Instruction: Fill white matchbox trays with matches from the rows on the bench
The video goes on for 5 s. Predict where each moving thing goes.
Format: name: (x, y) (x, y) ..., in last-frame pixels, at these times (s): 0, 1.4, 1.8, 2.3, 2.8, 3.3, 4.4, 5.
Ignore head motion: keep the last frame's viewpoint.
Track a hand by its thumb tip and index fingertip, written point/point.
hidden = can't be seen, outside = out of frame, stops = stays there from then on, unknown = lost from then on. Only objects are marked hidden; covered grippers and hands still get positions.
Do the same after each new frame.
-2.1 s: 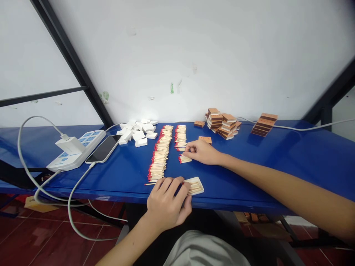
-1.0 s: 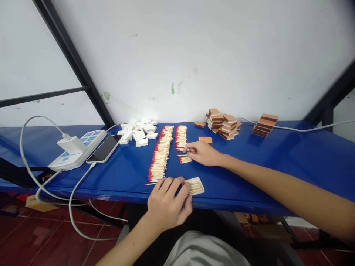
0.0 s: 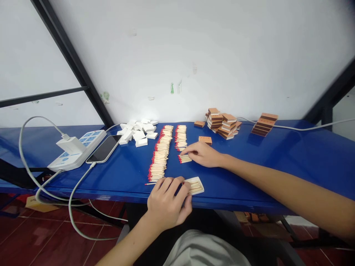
right hand: (190, 155)/(180, 157) (191, 157)/(181, 161) (191, 157)/(181, 161) (191, 157)/(182, 164) (189, 160)/(181, 158) (187, 161)/(185, 161) (187, 160)/(186, 162) (187, 161)/(183, 163)

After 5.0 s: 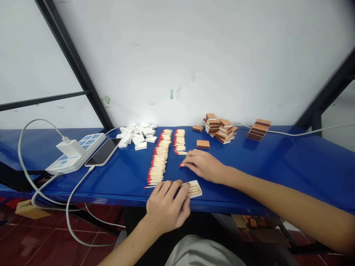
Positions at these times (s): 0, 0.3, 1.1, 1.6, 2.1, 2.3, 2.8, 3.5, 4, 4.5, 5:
white matchbox tray: (193, 189) (193, 189) (193, 189) (193, 189) (193, 189) (193, 189) (188, 184) stops
bunch of red-tipped matches: (184, 165) (184, 164) (186, 163) (187, 164) (187, 163) (187, 162) (187, 165) (185, 180) (185, 183) (187, 183) (188, 184)
left hand: (186, 197)/(189, 186) (186, 196)/(189, 186) (186, 197)/(189, 188) (186, 197)/(189, 187) (186, 197)/(188, 189) (186, 196)/(189, 186) (181, 192)/(184, 175) (181, 192)/(183, 173) (181, 193)/(183, 177) (182, 193)/(183, 179) (182, 194)/(186, 185)
right hand: (185, 164)/(182, 166) (185, 164)/(182, 165) (187, 163)/(184, 164) (186, 164)/(183, 165) (188, 165)/(183, 166) (188, 165)/(183, 166) (189, 166)/(183, 167) (188, 181)/(183, 184) (188, 184)/(185, 187) (189, 187)/(187, 187) (197, 182)/(199, 182)

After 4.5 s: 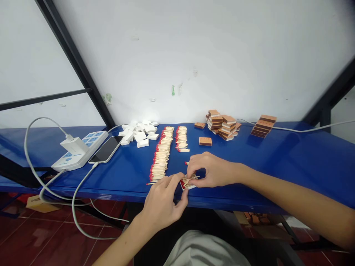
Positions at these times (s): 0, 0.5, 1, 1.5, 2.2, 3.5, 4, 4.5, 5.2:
red-tipped match: (187, 163) (187, 163) (187, 163) (190, 163) (193, 168) (190, 180) hidden hidden hidden
left hand: (184, 190)/(185, 176) (183, 191)/(188, 182) (184, 191)/(191, 183) (186, 190)/(188, 185) (186, 190)/(189, 184) (186, 189)/(188, 180) (186, 190)/(189, 181) (186, 190)/(189, 182) (187, 192)/(191, 179)
right hand: (190, 184)/(189, 184) (199, 179)/(200, 179) (193, 177)/(197, 177) (190, 165)/(192, 164) (197, 168)/(199, 170) (194, 183)/(195, 184) (192, 180)/(196, 179) (190, 165)/(190, 165) (186, 154)/(186, 157)

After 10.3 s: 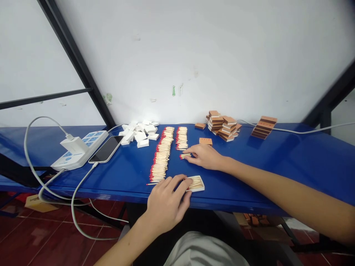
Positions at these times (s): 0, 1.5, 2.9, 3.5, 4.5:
bunch of red-tipped matches: (185, 156) (191, 177) hidden hidden hidden
left hand: (187, 192)/(192, 183) (186, 191)/(188, 177) (187, 192)/(188, 185) stops
right hand: (185, 157)/(183, 155) (193, 171)/(195, 171) (191, 172)/(181, 175) (191, 176)/(190, 181) (195, 174)/(197, 174)

